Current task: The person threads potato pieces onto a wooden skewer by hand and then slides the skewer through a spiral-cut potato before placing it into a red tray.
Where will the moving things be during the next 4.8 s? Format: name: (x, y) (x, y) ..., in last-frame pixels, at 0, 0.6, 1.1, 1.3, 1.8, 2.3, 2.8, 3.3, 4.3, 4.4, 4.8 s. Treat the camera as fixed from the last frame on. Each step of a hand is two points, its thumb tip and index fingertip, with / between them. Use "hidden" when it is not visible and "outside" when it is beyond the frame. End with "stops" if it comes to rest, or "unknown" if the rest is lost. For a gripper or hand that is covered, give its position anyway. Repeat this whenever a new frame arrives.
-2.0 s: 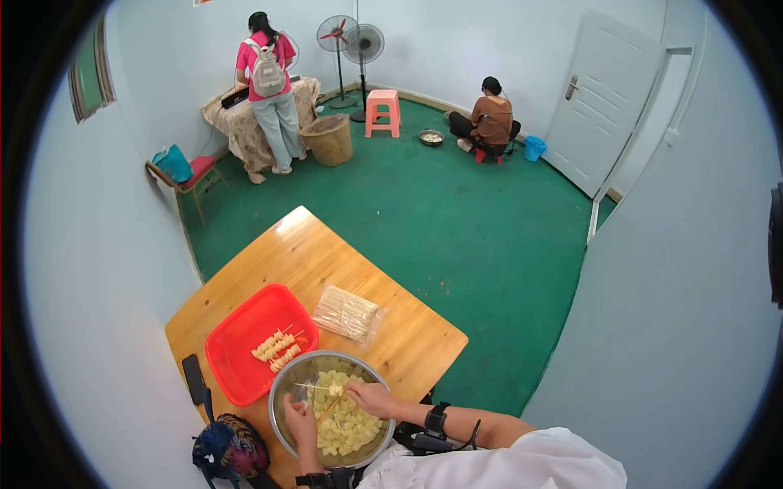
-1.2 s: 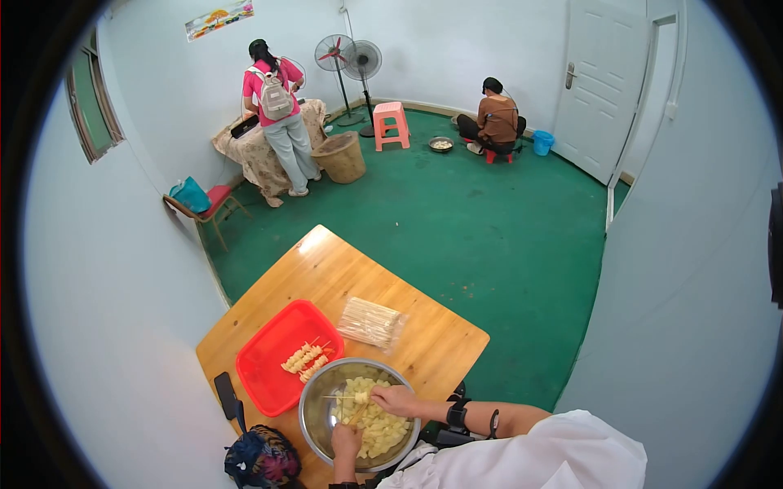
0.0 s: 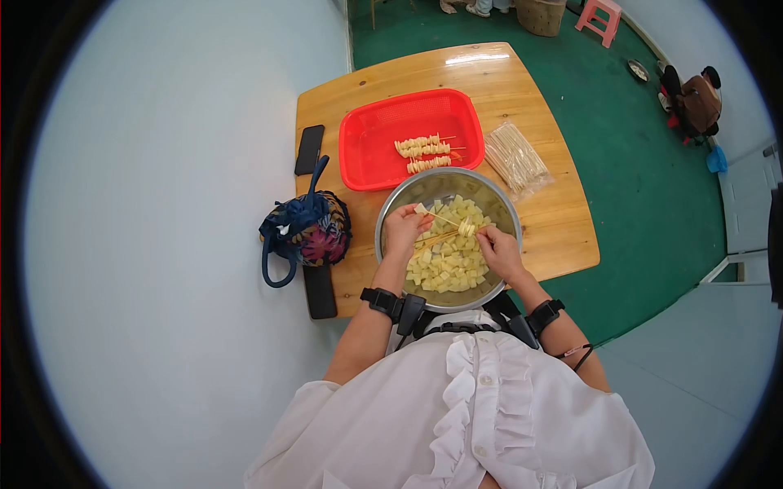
small yellow potato slice: (421, 209) (424, 214) (430, 209) (432, 211) (460, 220) hidden hidden hidden hidden hidden hidden
small yellow potato slice: hidden hidden hidden hidden hidden hidden (424, 208) (427, 207) (431, 212) (432, 211) (461, 225)
left hand: (421, 212)/(420, 206) (424, 215)/(423, 211) (426, 213)/(427, 205) (428, 215)/(429, 206) (443, 222)/(451, 208) (445, 252)/(448, 248) (422, 210)/(422, 206) (432, 210)/(429, 206) (427, 214)/(429, 207) (428, 215)/(429, 207) (454, 227)/(460, 219)

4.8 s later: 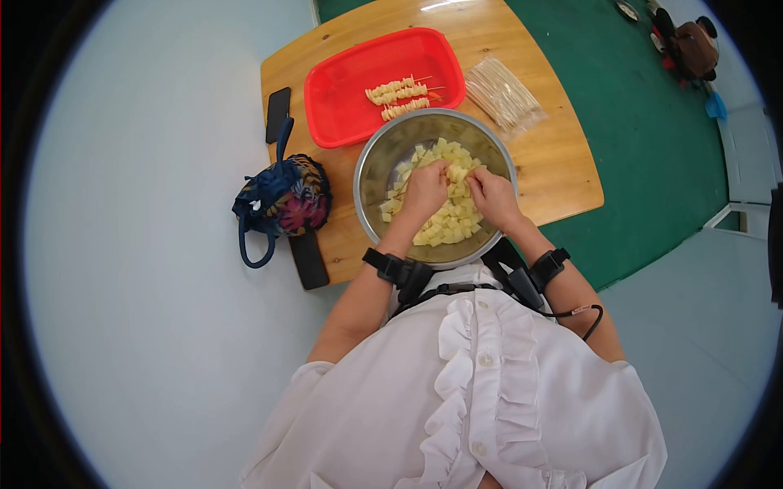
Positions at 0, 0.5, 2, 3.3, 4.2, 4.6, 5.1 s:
left hand: (439, 175)/(445, 165) (414, 214)/(420, 209) (404, 164)/(401, 161) (409, 160)/(406, 156) (401, 166)/(398, 156) stops

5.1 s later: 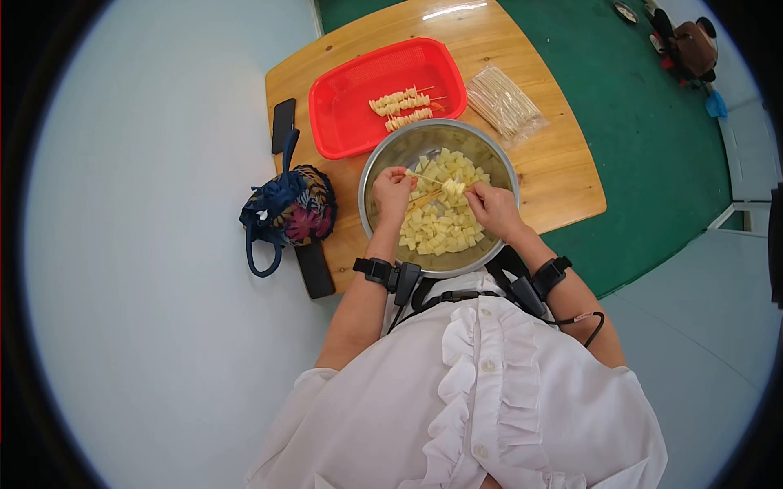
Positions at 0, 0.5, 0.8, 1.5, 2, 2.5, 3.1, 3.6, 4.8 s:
wooden skewer with potato slices: (448, 186) (447, 186) (447, 187) (448, 188) (452, 182) (459, 160) (455, 169) (446, 186) (447, 187)
small yellow potato slice: (409, 174) (411, 173) (414, 174) (418, 174) (446, 181) hidden hidden hidden hidden
left hand: (408, 176)/(405, 171) (408, 176)/(407, 171) (411, 177)/(411, 172) (414, 178)/(414, 172) (438, 184)/(442, 174) (420, 193)/(423, 187) (420, 196)/(418, 193) (403, 176)/(402, 171) (409, 179)/(409, 171)
right hand: (468, 195)/(472, 196) (468, 196)/(471, 196) (467, 197)/(471, 198) (467, 197)/(472, 197) (470, 193)/(475, 194) (480, 178)/(481, 180) (478, 182)/(479, 185) (468, 194)/(473, 195) (468, 197)/(473, 197)

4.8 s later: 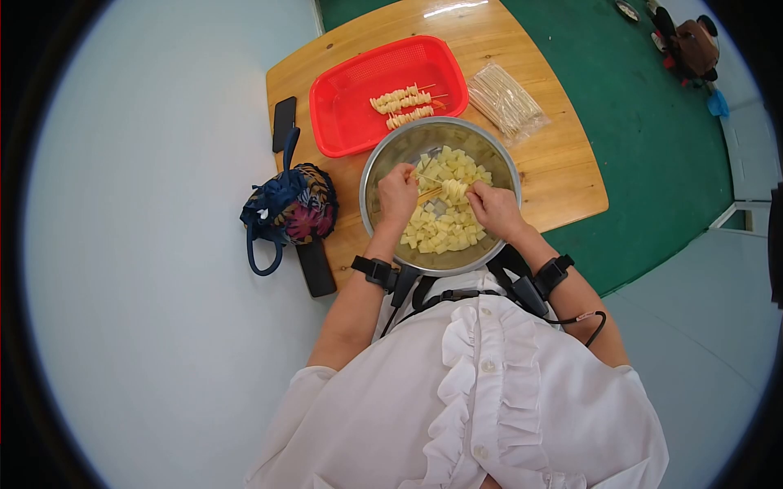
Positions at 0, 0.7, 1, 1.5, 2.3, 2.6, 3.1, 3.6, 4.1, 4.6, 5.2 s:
wooden skewer with potato slices: (449, 186) (453, 182) (455, 166) (451, 173) (451, 173) (450, 175) (448, 181) (447, 181) (450, 181) (451, 182) (469, 154)
small yellow potato slice: (414, 172) (445, 181) (448, 164) (444, 171) hidden hidden hidden hidden hidden hidden hidden
small yellow potato slice: hidden hidden hidden hidden hidden (405, 185) (410, 165) (412, 166) (414, 164) (418, 166) hidden
left hand: (410, 177)/(411, 170) (432, 189)/(442, 176) (412, 174)/(416, 163) (438, 164)/(447, 165) (413, 216)/(415, 211) (412, 195)/(408, 186) (408, 169)/(406, 165) (407, 171)/(405, 166) (408, 169)/(407, 162) (413, 173)/(413, 165) (421, 159)/(426, 148)
right hand: (469, 196)/(475, 196) (471, 189)/(477, 191) (476, 181)/(479, 182) (475, 185)/(477, 186) (474, 185)/(477, 187) (474, 186)/(477, 188) (471, 191)/(477, 193) (470, 191)/(477, 193) (470, 193)/(476, 194) (472, 192)/(477, 192) (487, 177)/(487, 178)

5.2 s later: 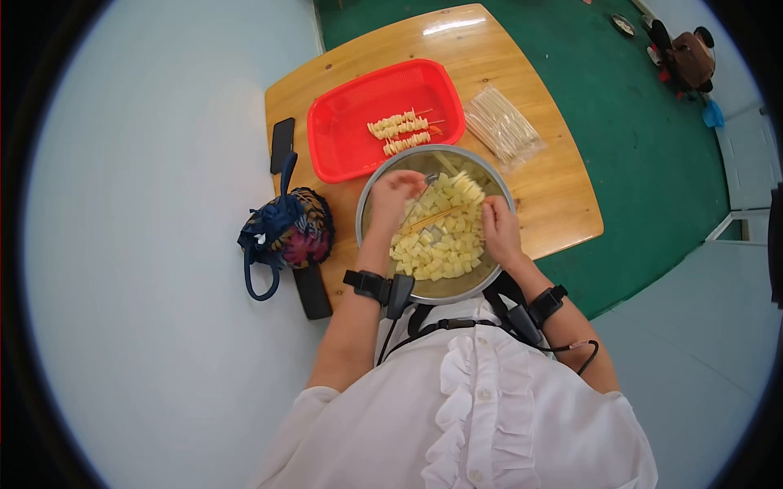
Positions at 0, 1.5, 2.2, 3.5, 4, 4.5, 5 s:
wooden skewer with potato slices: (465, 183) (444, 204) (447, 205) (451, 202) (457, 187) (457, 194) (452, 203)
small yellow potato slice: hidden (411, 184) (419, 187) (438, 197) hidden hidden hidden
left hand: (417, 187)/(422, 176) (410, 186)/(409, 181) (412, 188)/(413, 182) (424, 201)/(433, 190) (420, 235)/(423, 233) (425, 242)/(423, 241) (414, 196)/(415, 190)
right hand: (483, 206)/(482, 207) (467, 219)/(471, 220) (468, 219)/(473, 219) (473, 213)/(476, 214) (479, 203)/(481, 204) (475, 212)/(479, 211) (473, 216)/(477, 214)

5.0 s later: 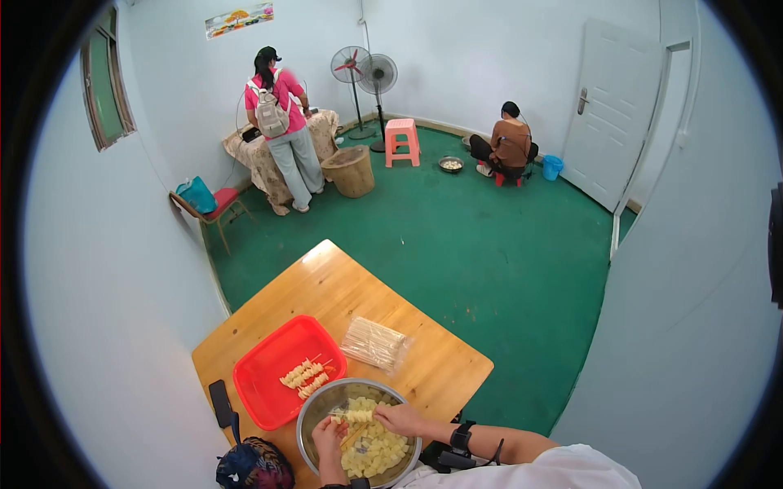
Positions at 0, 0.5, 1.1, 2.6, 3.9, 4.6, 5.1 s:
left hand: (333, 421)/(333, 416) (326, 422)/(326, 418) (330, 421)/(329, 419) (332, 421)/(330, 415) (346, 425)/(344, 414) (364, 445)/(355, 437) (383, 454)/(375, 443)

